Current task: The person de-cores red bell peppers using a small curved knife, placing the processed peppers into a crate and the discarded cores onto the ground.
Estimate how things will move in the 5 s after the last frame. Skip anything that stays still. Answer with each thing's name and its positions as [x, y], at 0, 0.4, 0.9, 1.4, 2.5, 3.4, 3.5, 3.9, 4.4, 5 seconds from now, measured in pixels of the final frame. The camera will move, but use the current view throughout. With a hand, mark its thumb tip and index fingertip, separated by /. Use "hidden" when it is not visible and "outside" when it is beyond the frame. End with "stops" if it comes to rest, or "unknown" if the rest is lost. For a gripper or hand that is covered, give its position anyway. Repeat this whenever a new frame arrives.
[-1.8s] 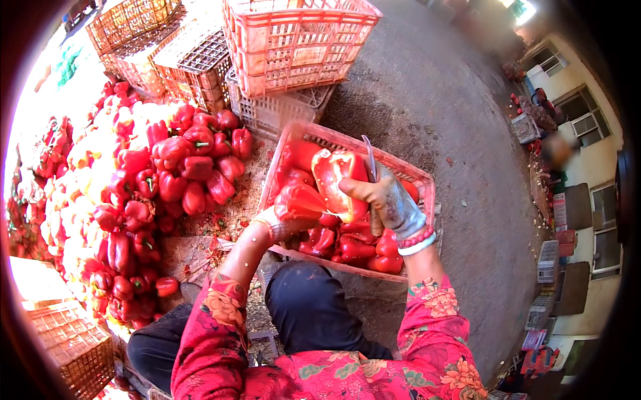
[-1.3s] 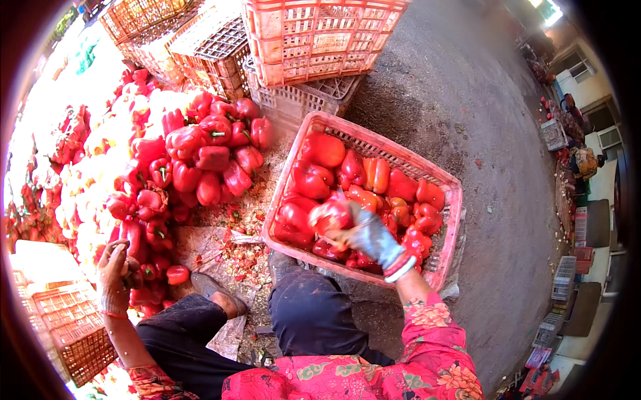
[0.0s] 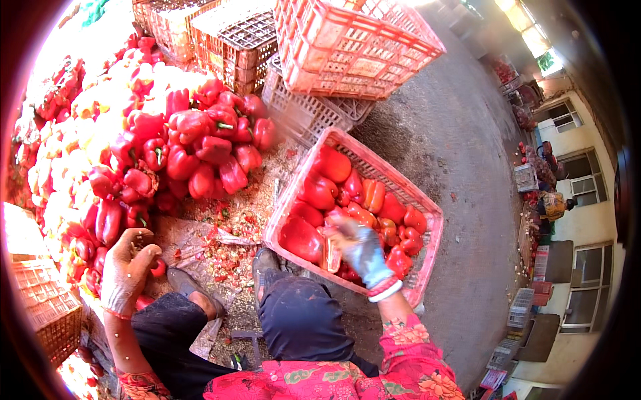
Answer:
small curved knife: hidden [378, 236] [349, 247] hidden [187, 254] [181, 204] [196, 198] [176, 192] [187, 235] [196, 222]
red bell pepper: [334, 243] [354, 246] [337, 253] hidden hidden hidden hidden hidden hidden hidden
red bell pepper: hidden hidden hidden hidden [123, 277] [177, 242] [165, 235] [158, 236] [133, 221] [169, 239]
left hand: [155, 252]/[153, 241] [162, 255]/[158, 244] [162, 256]/[159, 243] [86, 362]/[84, 357] [122, 277]/[108, 262] [197, 271]/[163, 220] [181, 256]/[147, 217] [167, 234]/[140, 208] [150, 227]/[111, 205] [175, 250]/[152, 213]
right hand: [328, 231]/[331, 221] [365, 244]/[371, 243] [337, 261]/[345, 255] [351, 246]/[350, 239] [171, 254]/[176, 257] [181, 230]/[184, 212] [186, 214]/[187, 199] [170, 216]/[175, 198] [180, 265]/[176, 220] [174, 257]/[171, 203]

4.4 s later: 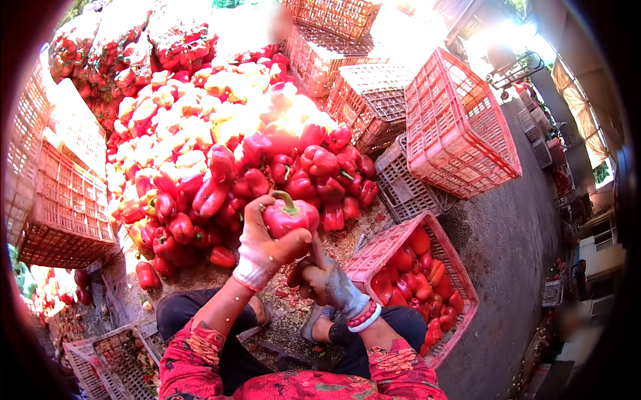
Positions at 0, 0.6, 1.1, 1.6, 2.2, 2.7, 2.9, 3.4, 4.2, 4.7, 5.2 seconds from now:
small curved knife: [317, 250] [341, 244] [342, 250] [306, 257] [326, 262] [400, 261] [410, 259] [479, 265] [416, 269] [423, 269] [411, 265]
red bell pepper: [290, 220] [310, 246] [292, 259] [286, 275] [320, 299] [387, 290] [395, 287] [463, 268] [421, 268] stops
left hand: [306, 232]/[273, 196] [314, 257]/[297, 220] [278, 247]/[287, 223] [286, 275]/[298, 243] [306, 271]/[311, 251] [363, 253]/[370, 238] [371, 251]/[377, 243] [356, 220]/[347, 218] [120, 264]/[122, 264] [125, 332]/[122, 331] [404, 283]/[407, 279]
right hand: [302, 270]/[306, 234] [311, 262]/[319, 221] [322, 266]/[314, 236] [295, 277]/[281, 246] [316, 288]/[309, 251] [381, 270]/[386, 238] [391, 272]/[394, 247] [466, 266]/[476, 252] [417, 276]/[427, 261] [423, 276]/[435, 262] [420, 267]/[429, 249]

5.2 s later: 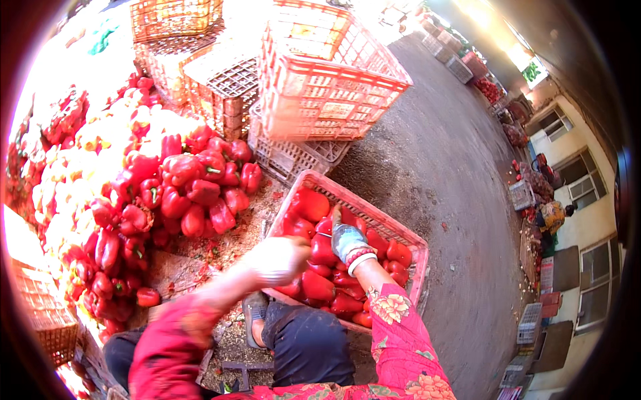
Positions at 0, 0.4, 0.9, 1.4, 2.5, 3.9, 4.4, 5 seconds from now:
red bell pepper: hidden hidden [175, 200] [182, 208] [183, 284] [146, 255] [159, 271] [157, 271]
red bell pepper half: hidden hidden hidden hidden hidden [198, 274] [294, 247] [294, 254]
left hand: [300, 266]/[303, 260] [329, 259]/[326, 249] [280, 233]/[275, 228] [202, 232]/[195, 211] [226, 293]/[171, 256] [126, 229]/[144, 232] [135, 244]/[153, 241] [149, 254]/[154, 231]
right hand: [336, 233]/[341, 209] [405, 263]/[413, 252] [405, 274]/[393, 266] [375, 256]/[359, 245] [239, 294]/[242, 248] [192, 293]/[189, 236] [294, 262]/[294, 239] [191, 263]/[179, 275]

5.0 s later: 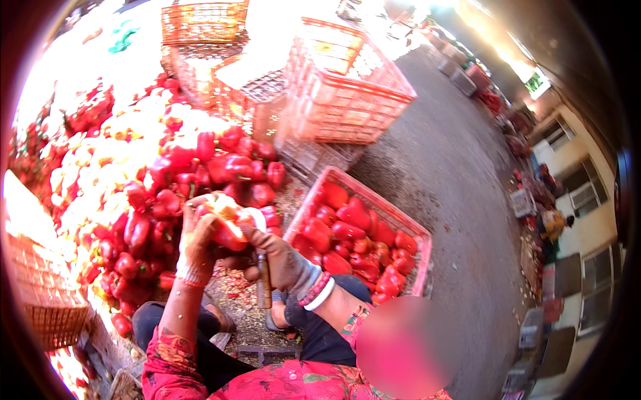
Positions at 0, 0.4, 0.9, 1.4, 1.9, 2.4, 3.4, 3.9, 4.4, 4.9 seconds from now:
small curved knife: hidden hidden hidden hidden hidden hidden [300, 211] [290, 213] [245, 213] [249, 224]
red bell pepper: [226, 223] [220, 228] [226, 231] [249, 221] [341, 191] [336, 196] hidden hidden [337, 196] [337, 196]
pale pepper core: hidden hidden [212, 227] [211, 226] [221, 243] [231, 257] hidden hidden hidden hidden
red bell pepper with long stem: hidden hidden hidden hidden hidden hidden [124, 262] [157, 245] [212, 216] [224, 224]
left hand: [209, 215]/[212, 199] [221, 235]/[203, 197] [219, 230]/[215, 219] [215, 229]/[209, 220] [230, 247]/[222, 240] [239, 260]/[230, 254] [131, 271]/[117, 262] [164, 236]/[151, 232] [224, 233]/[200, 192] [234, 229]/[207, 199]
right hand: [246, 226]/[228, 240] [226, 237]/[231, 212] [224, 235]/[229, 212] [254, 223]/[260, 201] [357, 205]/[348, 183] [334, 199]/[339, 182] [302, 184]/[285, 192] [285, 193]/[270, 203] [225, 221]/[227, 193] [242, 234]/[244, 206]

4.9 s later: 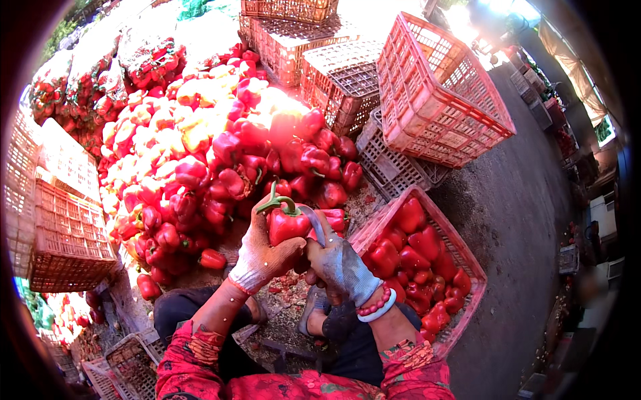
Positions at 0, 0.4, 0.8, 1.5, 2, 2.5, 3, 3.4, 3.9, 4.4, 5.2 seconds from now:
small curved knife: [317, 232] [316, 238] [311, 226] [312, 233] [292, 226] [347, 227] hidden hidden hidden [339, 248] [313, 214]
red bell pepper with long stem: [289, 228] [248, 200] [276, 244] [279, 260] [269, 267] [314, 266] [428, 298] [418, 307] hidden hidden hidden
red bell pepper: hidden hidden hidden hidden hidden hidden hidden hidden hidden [172, 232] [273, 214]
left hand: [302, 239]/[276, 197] [229, 189]/[235, 168] [283, 248]/[269, 211] [270, 252]/[270, 199] [273, 252]/[280, 229] [291, 215]/[302, 204] [128, 251]/[129, 251] [172, 338]/[168, 335] [169, 376]/[163, 374] [185, 230]/[164, 225] [282, 255]/[259, 175]
right hand: [307, 243]/[316, 210] [289, 243]/[295, 224] [278, 247]/[287, 203] [284, 248]/[285, 224] [263, 251]/[263, 241] [323, 247]/[326, 234] [406, 320]/[415, 299] [403, 318]/[408, 302] [469, 276]/[461, 275] [330, 223]/[314, 226] [301, 217]/[296, 203]

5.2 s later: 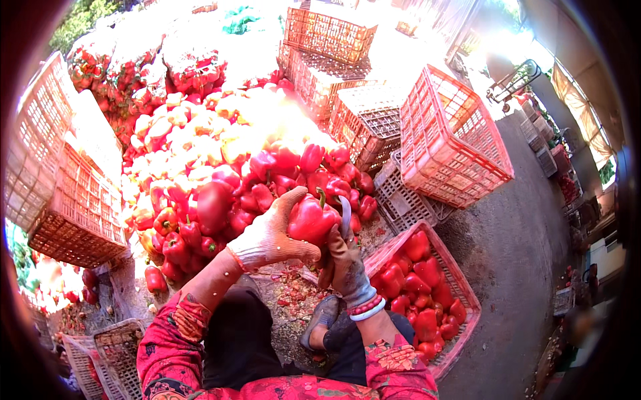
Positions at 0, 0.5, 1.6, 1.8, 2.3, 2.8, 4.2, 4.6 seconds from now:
small curved knife: [343, 228] [349, 245] [349, 261] [352, 261] [364, 255] [349, 246] [372, 290] [428, 312]
red bell pepper: [312, 222] [325, 239] [321, 255] [317, 260] [326, 256] [313, 239] [378, 237] [434, 267]
left hand: [317, 256]/[303, 190] [341, 260]/[322, 213] [325, 254]/[315, 235] [315, 248]/[317, 236] [310, 244]/[312, 214] [306, 247]/[297, 231] [138, 262]/[136, 253] [116, 293]/[112, 286]
right hand: [335, 228]/[327, 218] [342, 257]/[356, 230] [326, 262]/[327, 237] [328, 261]/[323, 247] [340, 253]/[334, 238] [325, 251]/[334, 229] [389, 249]/[378, 249] [448, 275]/[444, 274]

